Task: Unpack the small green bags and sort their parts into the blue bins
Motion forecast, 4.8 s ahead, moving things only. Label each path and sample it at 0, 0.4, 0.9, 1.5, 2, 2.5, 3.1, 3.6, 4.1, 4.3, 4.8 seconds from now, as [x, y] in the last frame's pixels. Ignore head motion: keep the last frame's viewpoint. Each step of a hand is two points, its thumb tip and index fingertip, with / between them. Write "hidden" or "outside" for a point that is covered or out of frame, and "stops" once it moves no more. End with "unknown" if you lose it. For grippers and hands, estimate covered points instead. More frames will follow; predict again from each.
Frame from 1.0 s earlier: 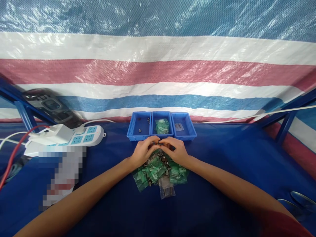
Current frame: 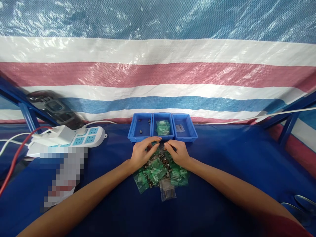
left hand: [158, 146]/[160, 140] [158, 147]/[161, 145] [158, 149]/[159, 151] [158, 147]/[158, 151] [160, 148]/[163, 144] [159, 148]/[162, 145] [157, 145]/[161, 142] [159, 146]/[162, 142] [160, 148]/[159, 145] [160, 148]/[160, 145] [160, 148]/[163, 144]
right hand: [165, 144]/[166, 152] [165, 144]/[164, 150] [162, 150]/[161, 146] [162, 152]/[163, 151] [164, 146]/[164, 151] [163, 146]/[165, 153] [164, 146]/[166, 154] [165, 146]/[164, 151] [162, 149]/[162, 148] [162, 149]/[161, 148] [164, 146]/[161, 150]

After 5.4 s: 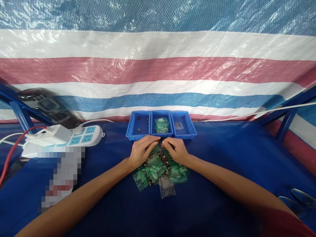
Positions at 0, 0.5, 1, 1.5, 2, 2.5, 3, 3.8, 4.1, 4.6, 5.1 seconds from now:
small dark metal part: [161, 140] [158, 143] [159, 144] [160, 144] [161, 143] [160, 142] [160, 144] [161, 142] [160, 143] [159, 147] [159, 143]
left hand: [156, 144]/[160, 139] [154, 144]/[156, 142] [155, 144]/[156, 143] [159, 146]/[160, 144] [158, 146]/[160, 143] [157, 145]/[159, 142] [158, 146]/[159, 142] [157, 145]/[160, 141] [156, 146]/[160, 143] [157, 147]/[156, 151] [157, 145]/[158, 146]
right hand: [164, 143]/[162, 148] [161, 146]/[159, 143] [160, 148]/[161, 145] [163, 144]/[162, 146] [162, 144]/[162, 149] [164, 142]/[160, 144] [161, 146]/[160, 144] [163, 143]/[162, 149] [163, 143]/[162, 147] [159, 150]/[160, 148] [162, 145]/[163, 149]

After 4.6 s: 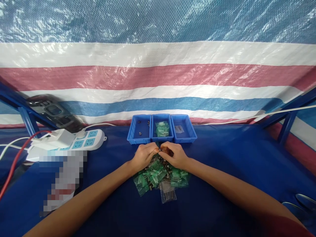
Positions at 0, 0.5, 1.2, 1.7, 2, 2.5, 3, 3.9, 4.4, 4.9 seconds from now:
small dark metal part: [159, 150] [160, 146] [162, 147] [160, 147] [162, 144] [161, 146] [163, 147] [161, 147] [163, 148] [163, 143]
left hand: [157, 150]/[157, 155] [157, 148]/[159, 149] [158, 149]/[161, 147] [156, 148]/[150, 157] [159, 148]/[161, 145] [158, 148]/[160, 146] [159, 149]/[162, 149] [161, 152]/[160, 146] [161, 151]/[162, 147] [157, 147]/[162, 142]
right hand: [159, 154]/[161, 152] [163, 149]/[164, 152] [164, 146]/[165, 155] [163, 147]/[165, 155] [164, 146]/[165, 154] [165, 146]/[165, 153] [165, 145]/[165, 154] [165, 147]/[164, 152] [165, 147]/[167, 156] [165, 146]/[169, 155]

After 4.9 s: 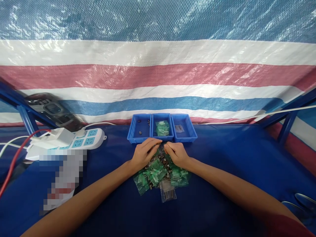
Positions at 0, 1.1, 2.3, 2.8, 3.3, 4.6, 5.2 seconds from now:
small dark metal part: [163, 143] [161, 144] [157, 148] [158, 147] [158, 147] [160, 145] [161, 145]
left hand: [157, 146]/[162, 142] [157, 148]/[161, 143] [158, 150]/[157, 150] [158, 149]/[159, 147] [158, 149]/[159, 147] [158, 148]/[159, 146] [158, 148]/[160, 143]

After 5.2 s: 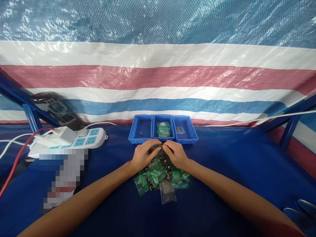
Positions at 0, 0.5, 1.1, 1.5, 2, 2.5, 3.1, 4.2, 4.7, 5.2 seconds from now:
right hand: [164, 146]/[163, 152] [164, 147]/[162, 149] [162, 148]/[162, 147] [163, 147]/[162, 147] [164, 145]/[162, 147] [163, 149]/[161, 145] [162, 149]/[161, 147] [165, 145]/[163, 148] [161, 151]/[160, 147] [163, 148]/[163, 146]

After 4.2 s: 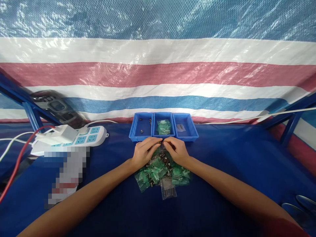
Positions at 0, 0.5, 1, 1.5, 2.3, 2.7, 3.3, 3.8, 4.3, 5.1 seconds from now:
right hand: [165, 142]/[163, 145] [162, 148]/[160, 144] [164, 145]/[164, 143] [164, 145]/[163, 146] [163, 147]/[162, 143] [164, 144]/[163, 142] [164, 143]/[163, 146] [163, 145]/[162, 143] [161, 149]/[160, 145] [164, 144]/[162, 147]

